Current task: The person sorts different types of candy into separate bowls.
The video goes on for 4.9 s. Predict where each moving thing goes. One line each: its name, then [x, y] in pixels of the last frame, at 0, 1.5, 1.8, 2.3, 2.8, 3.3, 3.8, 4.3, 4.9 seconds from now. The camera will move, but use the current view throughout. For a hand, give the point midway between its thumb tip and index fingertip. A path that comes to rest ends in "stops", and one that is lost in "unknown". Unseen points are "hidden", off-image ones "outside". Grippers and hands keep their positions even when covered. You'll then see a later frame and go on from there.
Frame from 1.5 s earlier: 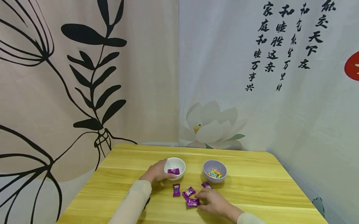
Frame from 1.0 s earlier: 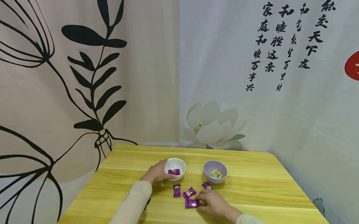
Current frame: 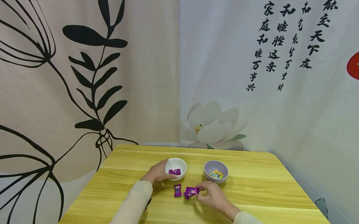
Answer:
purple wrapped candy: [192, 190] [174, 171] stops
purple wrapped candy: [188, 195] [188, 195] [188, 195] [188, 195] [189, 193] [189, 193] [191, 191] [190, 180] [186, 169]
right hand: [193, 192] [185, 170] [184, 176] [185, 186] [186, 193] [187, 194] [189, 192] [187, 181] [182, 170]

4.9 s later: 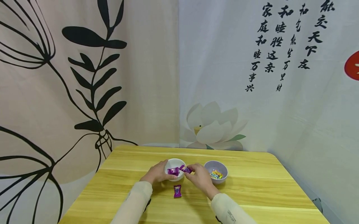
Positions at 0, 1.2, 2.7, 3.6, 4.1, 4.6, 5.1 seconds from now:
purple wrapped candy: [186, 169] [172, 170] stops
purple wrapped candy: hidden hidden [209, 188] [209, 188] [205, 191] [197, 191] [193, 183]
right hand: [182, 171] [182, 168] [209, 192] [207, 191] [202, 193] [194, 193] [190, 185]

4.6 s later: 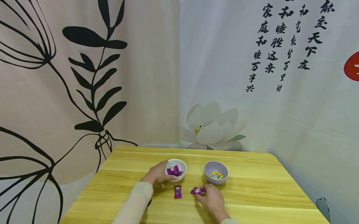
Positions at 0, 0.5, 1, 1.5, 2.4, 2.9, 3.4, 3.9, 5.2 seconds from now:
purple wrapped candy: [197, 191] [193, 184] [190, 169] [184, 163] [179, 171] stops
purple wrapped candy: [178, 192] [178, 192] [178, 192] [178, 192] [178, 192] [178, 192] [178, 192] [178, 190] [187, 184]
right hand: [195, 194] [191, 185] [187, 172] [181, 165] [186, 165] [185, 172] [179, 186] [174, 192] [184, 186]

